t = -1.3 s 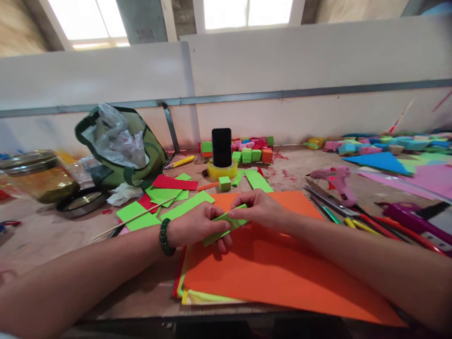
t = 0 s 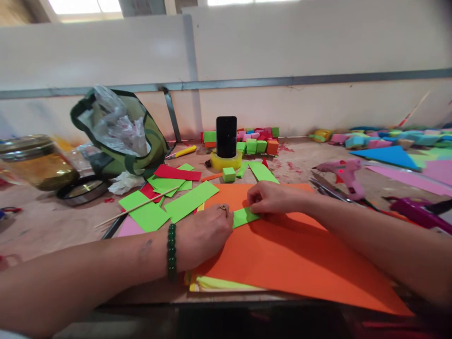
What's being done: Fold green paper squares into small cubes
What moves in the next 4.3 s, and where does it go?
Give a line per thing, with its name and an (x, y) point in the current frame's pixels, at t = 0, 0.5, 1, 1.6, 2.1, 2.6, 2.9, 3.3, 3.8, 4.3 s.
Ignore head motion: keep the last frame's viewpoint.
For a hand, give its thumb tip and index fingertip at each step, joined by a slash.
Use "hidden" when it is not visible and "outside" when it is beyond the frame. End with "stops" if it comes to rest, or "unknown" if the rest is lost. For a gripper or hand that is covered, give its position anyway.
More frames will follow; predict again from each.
left hand: (228, 226)/(228, 225) (225, 223)/(227, 225) (226, 224)/(226, 227) (215, 237)/(216, 241) (222, 234)/(223, 237) (220, 239)/(223, 231) (219, 245)/(223, 245) (217, 249)/(223, 245) (218, 244)/(226, 229) (218, 240)/(225, 234)
right hand: (251, 212)/(255, 212) (238, 215)/(253, 210) (247, 202)/(266, 202) (223, 218)/(244, 216) (240, 213)/(247, 214) (220, 220)/(249, 217) (235, 211)/(252, 215) (217, 221)/(254, 220) (250, 209)/(271, 217) (222, 219)/(239, 219)

